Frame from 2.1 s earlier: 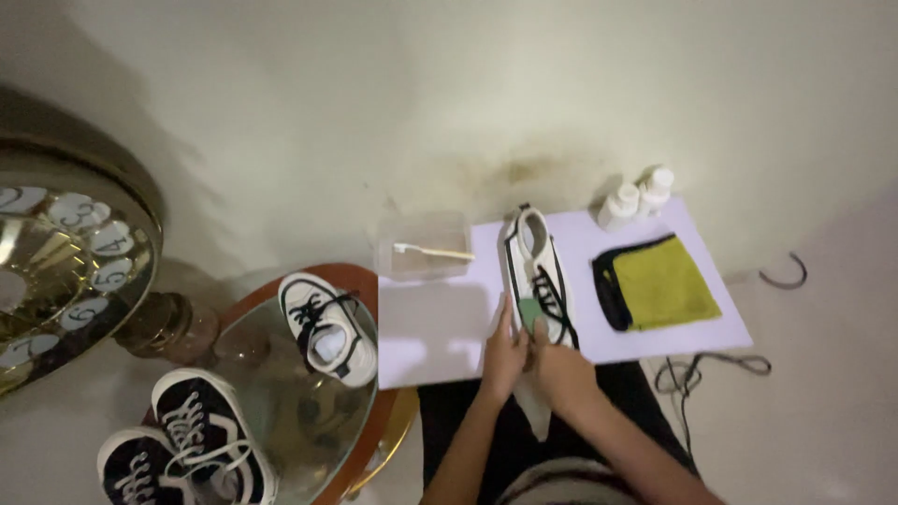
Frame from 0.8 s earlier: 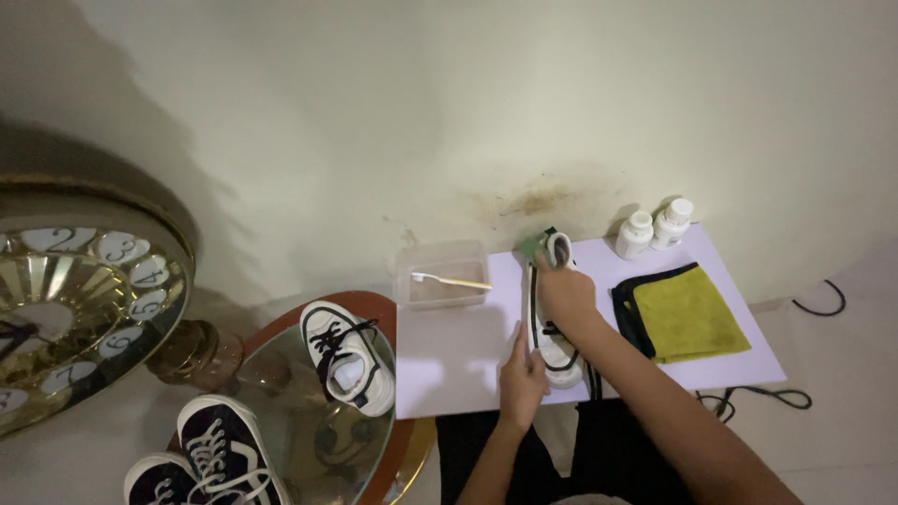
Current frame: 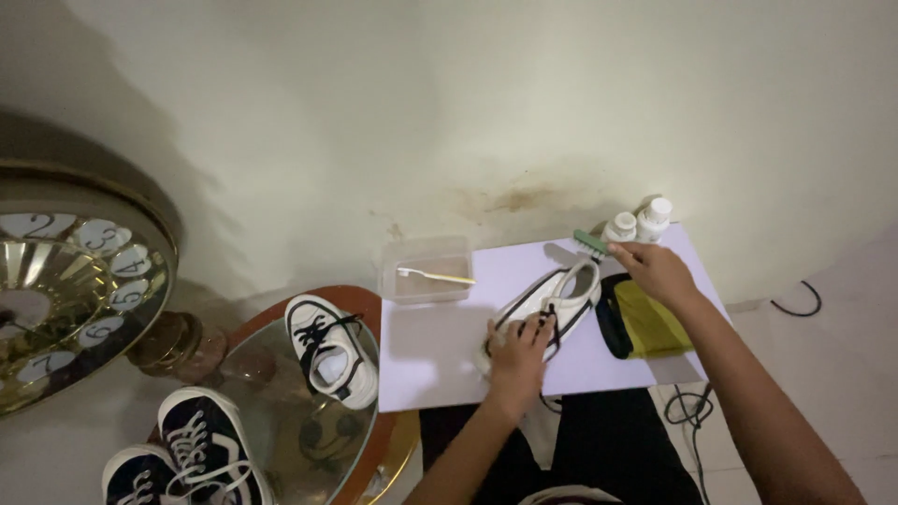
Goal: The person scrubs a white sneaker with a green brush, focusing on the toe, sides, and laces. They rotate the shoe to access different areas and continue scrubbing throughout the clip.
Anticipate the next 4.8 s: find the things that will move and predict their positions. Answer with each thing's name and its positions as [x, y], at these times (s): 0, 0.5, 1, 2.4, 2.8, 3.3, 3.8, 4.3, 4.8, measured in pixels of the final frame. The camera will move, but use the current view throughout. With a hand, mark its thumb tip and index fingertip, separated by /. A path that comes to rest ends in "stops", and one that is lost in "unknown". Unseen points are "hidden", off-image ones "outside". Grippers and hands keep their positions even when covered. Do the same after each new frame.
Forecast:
white sneaker with black laces: [544, 311] [542, 325] [542, 320] [532, 293] stops
green scrub brush: [599, 247] [624, 307] [557, 347] [535, 330] [534, 313] [534, 334] [536, 336] [537, 327] [536, 301]
left hand: [540, 358]/[552, 314] [510, 359]/[551, 312] [514, 309]/[522, 281] [517, 326]/[506, 316] [518, 330]/[505, 311] [511, 324]/[505, 318] [511, 329]/[502, 311] stops
right hand: [612, 246]/[608, 245] [606, 321]/[622, 327] [542, 366]/[563, 377] [543, 367]/[541, 333] [535, 352]/[538, 308] [539, 361]/[540, 342] [544, 356]/[544, 349] [546, 343]/[548, 343] [538, 315]/[538, 307]

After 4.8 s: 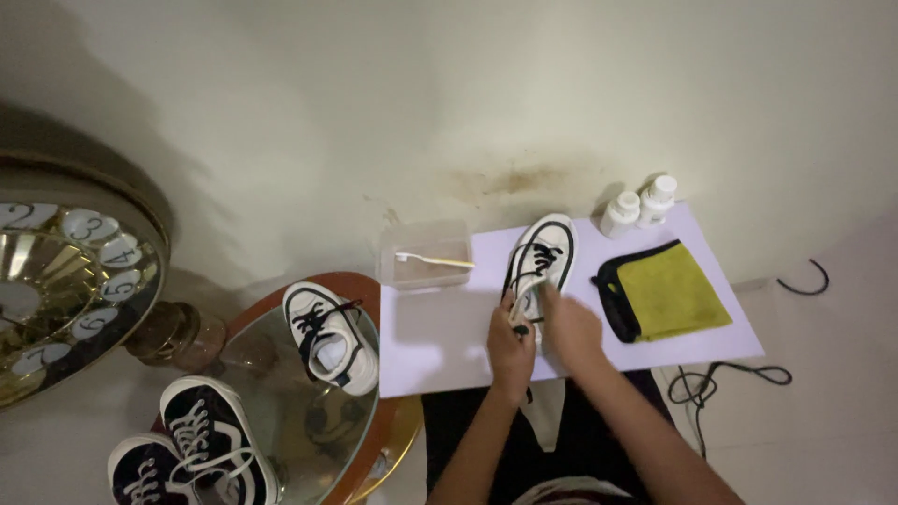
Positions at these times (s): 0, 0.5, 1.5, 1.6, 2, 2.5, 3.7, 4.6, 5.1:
green scrub brush: [543, 289] [560, 263] [546, 286] [540, 313] [556, 277] [544, 295] [547, 331] [542, 319] [543, 332]
left hand: [521, 318]/[508, 292] [521, 321]/[507, 299] [521, 322]/[510, 307] [522, 320]/[513, 309] [524, 319]/[518, 313] [524, 318]/[516, 299] [525, 324]/[509, 298] stops
right hand: [545, 303]/[545, 294] [570, 282]/[565, 273] [544, 293]/[544, 289] [553, 337]/[552, 333] [558, 297]/[557, 288] [547, 305]/[545, 296] [556, 355]/[553, 342] [554, 339]/[547, 334] [551, 358]/[548, 342]

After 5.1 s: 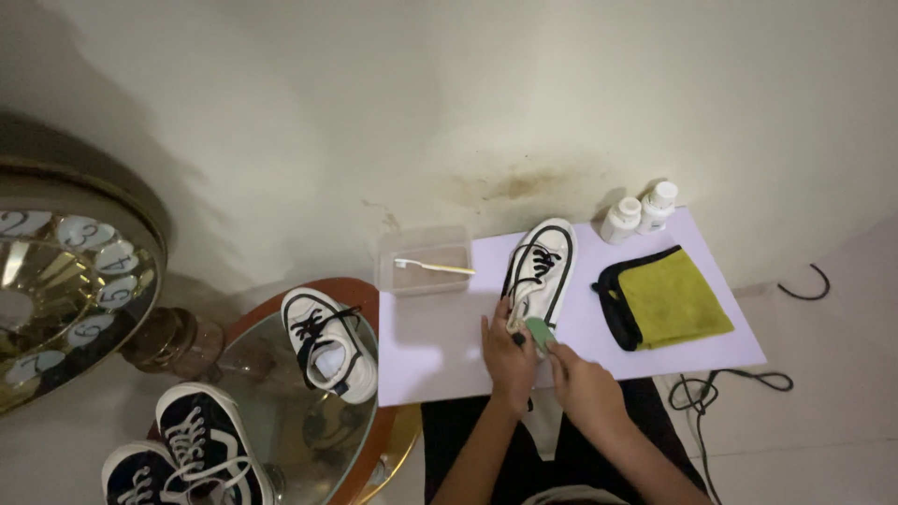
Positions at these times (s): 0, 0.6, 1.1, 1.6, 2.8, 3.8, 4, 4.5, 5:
green scrub brush: [543, 337] [545, 318] [545, 321] [542, 316] [573, 263] [554, 278] [552, 328] [551, 334] [552, 336]
right hand: [551, 364]/[548, 348] [560, 345]/[557, 338] [560, 353]/[556, 337] [552, 347]/[549, 327] [585, 290]/[578, 269] [560, 306]/[555, 289] [563, 358]/[557, 342] [558, 364]/[554, 346] [563, 370]/[558, 343]

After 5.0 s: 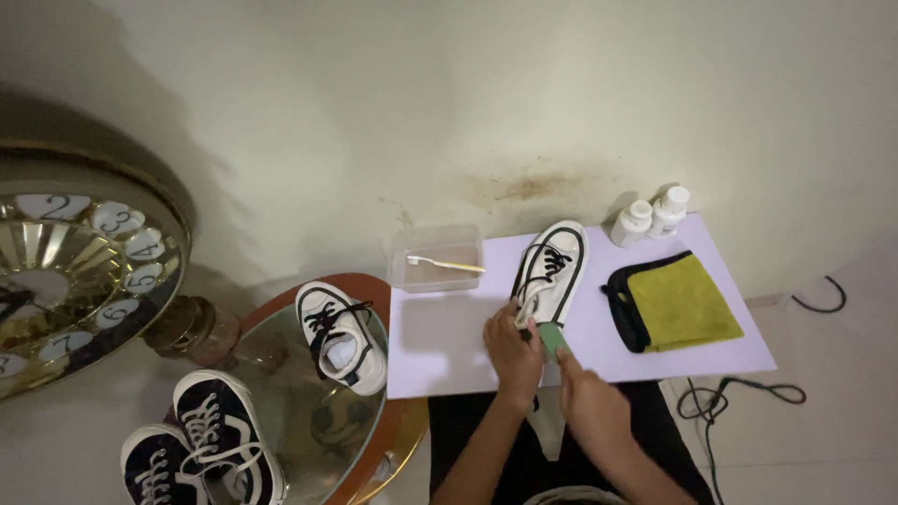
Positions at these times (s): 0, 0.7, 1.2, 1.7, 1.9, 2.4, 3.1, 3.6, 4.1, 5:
green scrub brush: [556, 342] [558, 287] [557, 287] [574, 272] [557, 303] [564, 296] [557, 341] [553, 341] [555, 340] [557, 347]
left hand: [529, 319]/[514, 304] [530, 317]/[516, 303] [531, 319]/[515, 303] [529, 318]/[514, 303] [527, 317]/[513, 301] [530, 317]/[517, 311] [533, 319]/[521, 308] [523, 314]/[523, 334] [523, 320]/[525, 337] [525, 326]/[526, 342]
right hand: [565, 377]/[561, 350] [561, 311]/[555, 291] [551, 324]/[557, 296] [591, 304]/[581, 276] [576, 327]/[568, 316] [572, 322]/[567, 306] [568, 382]/[560, 350] [560, 375]/[558, 351] [564, 374]/[559, 344] [567, 385]/[562, 357]

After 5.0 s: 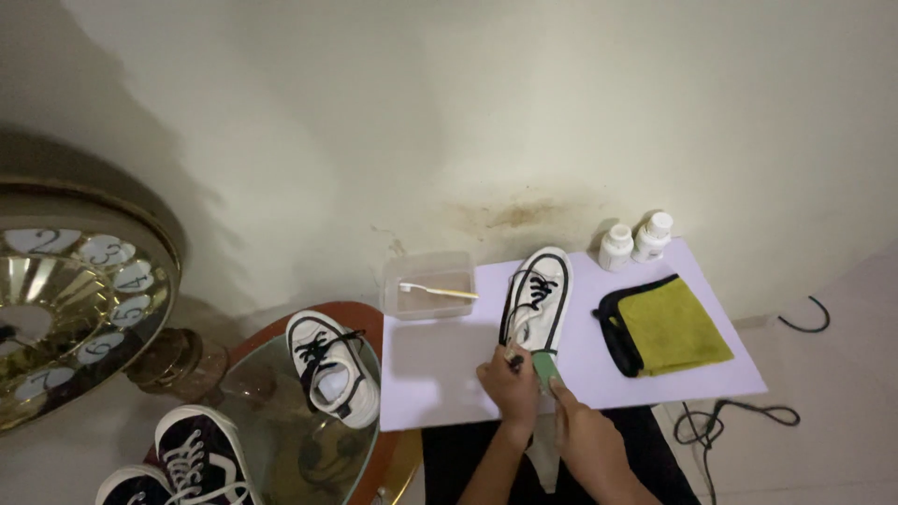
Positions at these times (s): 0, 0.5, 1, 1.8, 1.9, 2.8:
white sneaker with black laces: [536, 313] [508, 321] [513, 315] [519, 312] [520, 313] [521, 322]
green scrub brush: [547, 370] [544, 361] [532, 340] [540, 339] [541, 325] [552, 362]
right hand: [559, 409]/[552, 380] [558, 403]/[551, 368] [542, 365]/[538, 350] [551, 367]/[546, 346] [551, 343]/[534, 318] [568, 401]/[559, 368]

